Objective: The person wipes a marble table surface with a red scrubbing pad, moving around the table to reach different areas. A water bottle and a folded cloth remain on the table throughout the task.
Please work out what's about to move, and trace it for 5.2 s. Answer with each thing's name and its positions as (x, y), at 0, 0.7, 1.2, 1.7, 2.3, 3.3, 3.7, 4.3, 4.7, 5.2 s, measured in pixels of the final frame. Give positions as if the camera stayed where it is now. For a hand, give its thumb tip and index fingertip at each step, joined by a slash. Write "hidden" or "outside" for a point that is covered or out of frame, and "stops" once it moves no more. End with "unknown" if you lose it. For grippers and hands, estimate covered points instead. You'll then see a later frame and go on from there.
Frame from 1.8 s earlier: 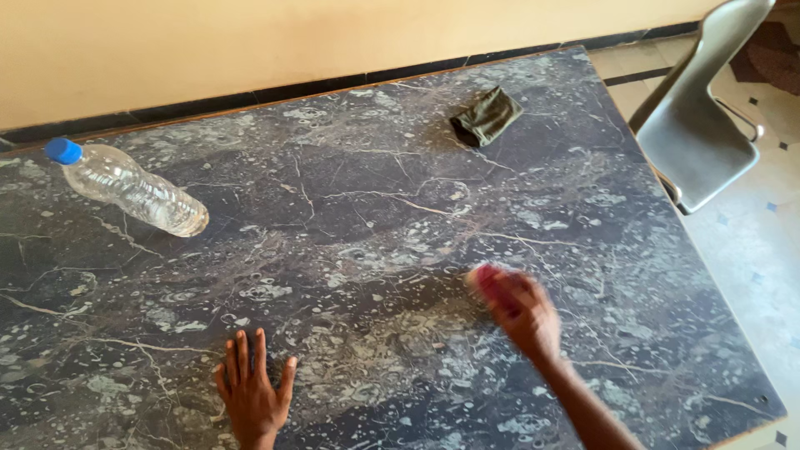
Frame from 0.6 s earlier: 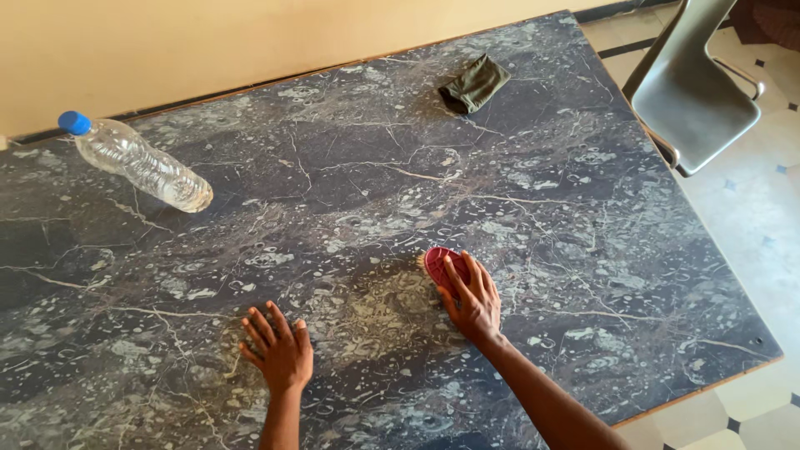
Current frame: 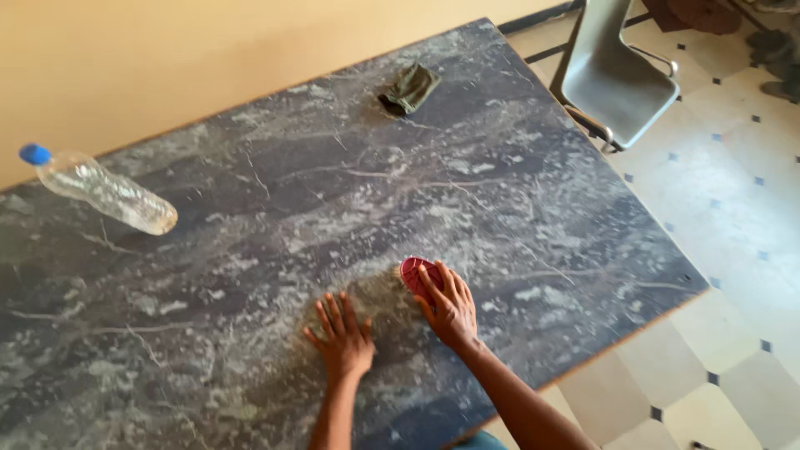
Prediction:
red oval scrub brush: (421, 278) (496, 349) (554, 311) (660, 246) (640, 255) (624, 214) (615, 206) (629, 221) (640, 214) (626, 226)
left hand: (369, 317)/(342, 293) (361, 333)/(340, 304) (363, 334)/(339, 308) (384, 314)/(351, 297) (461, 301)/(430, 285) (462, 311)/(434, 286) (461, 309)/(434, 286) (460, 305)/(434, 280) (455, 306)/(431, 281) (448, 305)/(424, 280)
right hand: (418, 299)/(423, 268) (490, 371)/(501, 340) (551, 336)/(562, 301) (649, 263)/(671, 237) (649, 280)/(634, 251) (636, 228)/(615, 202) (613, 215)/(608, 199) (625, 243)/(635, 215) (629, 235)/(647, 206) (616, 250)/(632, 215)

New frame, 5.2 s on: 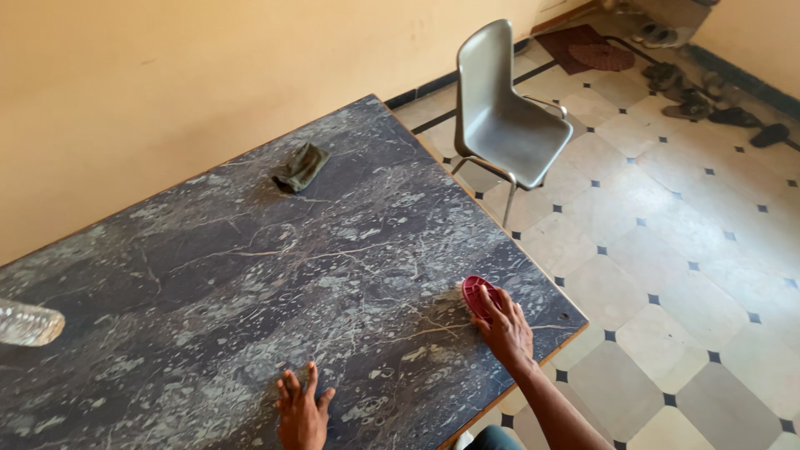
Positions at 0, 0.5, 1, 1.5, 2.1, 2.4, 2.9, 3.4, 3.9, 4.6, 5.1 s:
red oval scrub brush: (481, 297) (494, 291) (519, 290) (519, 265) (488, 234) (463, 196) (455, 196) (469, 218) (432, 179) (417, 199) (414, 166)
left hand: (332, 387)/(309, 363) (409, 365)/(384, 336) (472, 344)/(443, 318) (493, 344)/(459, 314) (478, 275)/(436, 254) (487, 274)/(439, 249) (499, 275)/(447, 259) (509, 278)/(457, 261) (515, 278)/(463, 261) (512, 277)/(460, 263) (501, 290)/(458, 282)
right hand: (475, 321)/(484, 287) (496, 316)/(495, 280) (526, 318)/(516, 278) (532, 288)/(515, 254) (503, 254)/(482, 225) (478, 212)/(459, 187) (473, 210)/(453, 192) (480, 215)/(461, 211) (451, 192)/(429, 177) (431, 201)/(422, 179) (430, 180)/(409, 159)

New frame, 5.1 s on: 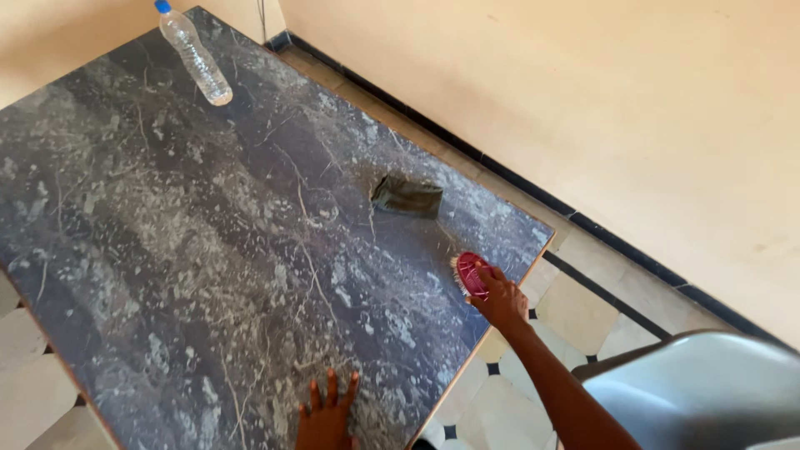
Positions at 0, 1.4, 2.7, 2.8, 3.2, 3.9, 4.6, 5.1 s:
red oval scrub brush: (474, 275) (506, 227) (433, 250) (459, 239) (490, 231) (474, 279) (524, 284) (524, 312)
folded dark green cloth: (408, 196) (420, 184) (360, 213) stops
left hand: (356, 437)/(354, 378) (444, 195)/(430, 176) (425, 312)/(405, 289) (396, 300)/(376, 278) (393, 302)/(374, 277) (391, 303)/(372, 276) (378, 344)/(366, 315) (405, 362)/(390, 333)
right hand: (467, 301)/(479, 265) (505, 254)/(507, 217) (449, 261)/(432, 238) (468, 249)/(455, 233) (494, 245)/(500, 234) (489, 292)/(494, 272) (526, 289)/(539, 265) (520, 331)/(527, 300)

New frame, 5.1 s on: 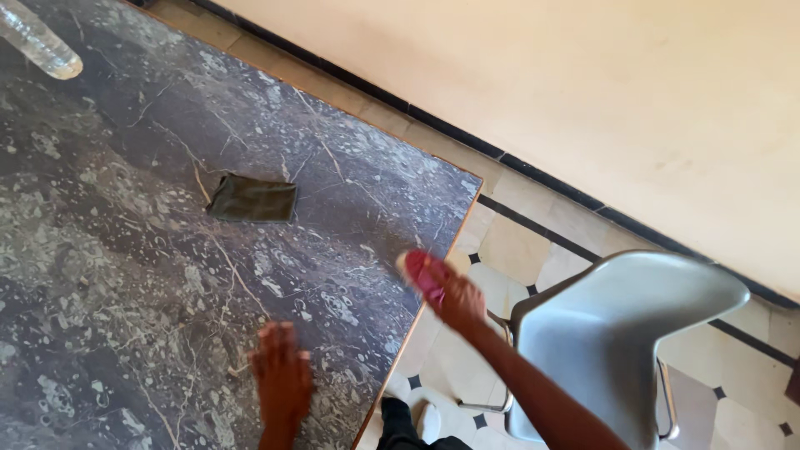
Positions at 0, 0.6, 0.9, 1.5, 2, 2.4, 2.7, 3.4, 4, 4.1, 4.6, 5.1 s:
red oval scrub brush: (426, 276) (405, 269) (434, 215) (437, 219) (450, 176) (389, 211) (413, 174) (348, 181) (444, 144) (446, 142) (403, 248) (418, 261)
left hand: (304, 352)/(284, 324) (315, 304)/(304, 270) (310, 298)/(300, 270) (315, 293)/(305, 264) (312, 294)/(301, 265) (316, 249)/(305, 224) (317, 235)/(311, 210) (298, 241)/(284, 221) (287, 248)/(274, 230) (289, 251)/(276, 232) (283, 296)/(280, 270) (285, 315)/(275, 289)
right hand: (424, 296)/(427, 264) (411, 284)/(421, 268) (429, 238)/(439, 202) (433, 240)/(447, 207) (445, 195)/(458, 167) (397, 228)/(392, 208) (410, 193)/(416, 170) (361, 186)/(352, 175) (443, 165)/(443, 141) (444, 163)/(448, 141) (419, 254)/(418, 245) (426, 276)/(427, 252)

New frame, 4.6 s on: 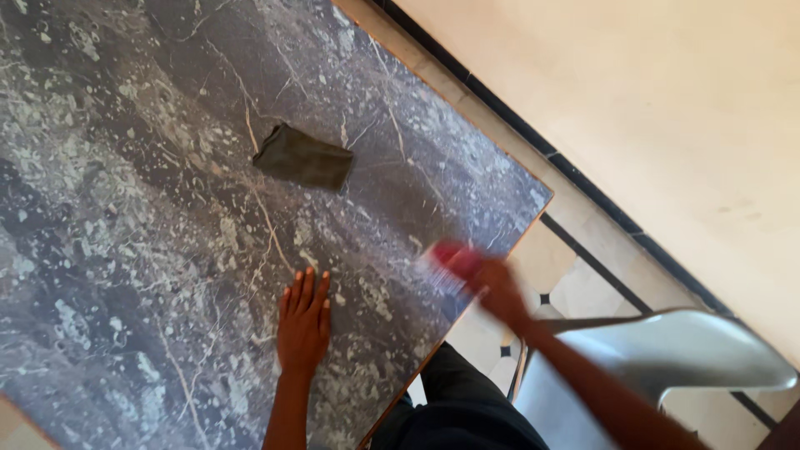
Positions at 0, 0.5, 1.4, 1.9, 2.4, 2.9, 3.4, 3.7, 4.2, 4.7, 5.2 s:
red oval scrub brush: (454, 264) (468, 281) (412, 362) (406, 374) (467, 296) (420, 305) (329, 335) (389, 308) (310, 315) (375, 194) (342, 330)
left hand: (325, 300)/(324, 271) (325, 323)/(318, 292) (327, 407)/(314, 369) outside/(232, 433) (261, 421)/(248, 385) (299, 309)/(292, 275) (283, 405)/(276, 368) (231, 374)/(227, 338) (262, 262)/(256, 228) (261, 250)/(262, 220) (270, 310)/(263, 275)
right hand: (471, 274)/(471, 264) (473, 299)/(480, 273) (432, 387)/(426, 363) (411, 418)/(399, 384) (463, 326)/(469, 294) (447, 315)/(463, 290) (338, 349)/(348, 321) (392, 327)/(408, 315) (330, 327)/(316, 316) (379, 213)/(387, 204) (341, 340)/(342, 320)

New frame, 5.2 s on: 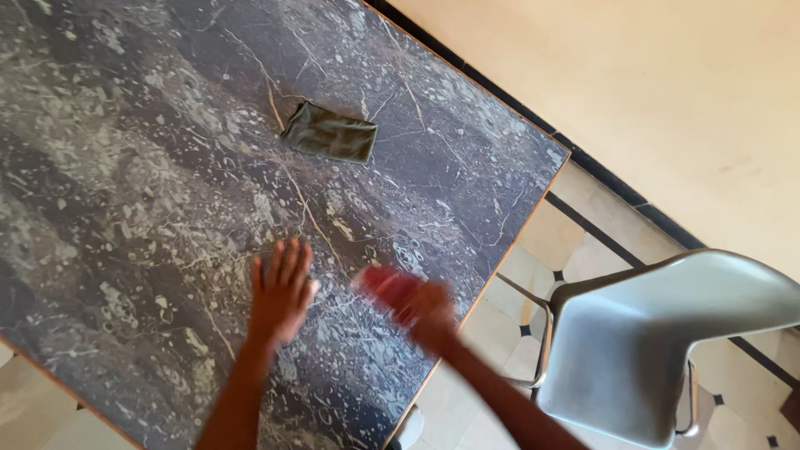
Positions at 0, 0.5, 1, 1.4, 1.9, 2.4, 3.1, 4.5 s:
red oval scrub brush: (389, 290) (347, 411) (495, 304) (412, 427) (482, 263) (333, 449) (417, 387) (216, 241)
left hand: (314, 280)/(304, 246) (294, 442)/(284, 404) outside/(290, 418) outside/(287, 411) (293, 432)/(279, 395) (283, 438)/(275, 401) outside/(268, 426) (163, 184)/(177, 150)
right hand: (389, 300)/(388, 281) (364, 423)/(360, 405) (487, 333)/(505, 305) outside/(422, 440) (474, 291)/(483, 265) outside (408, 415)/(417, 387) (256, 258)/(267, 262)

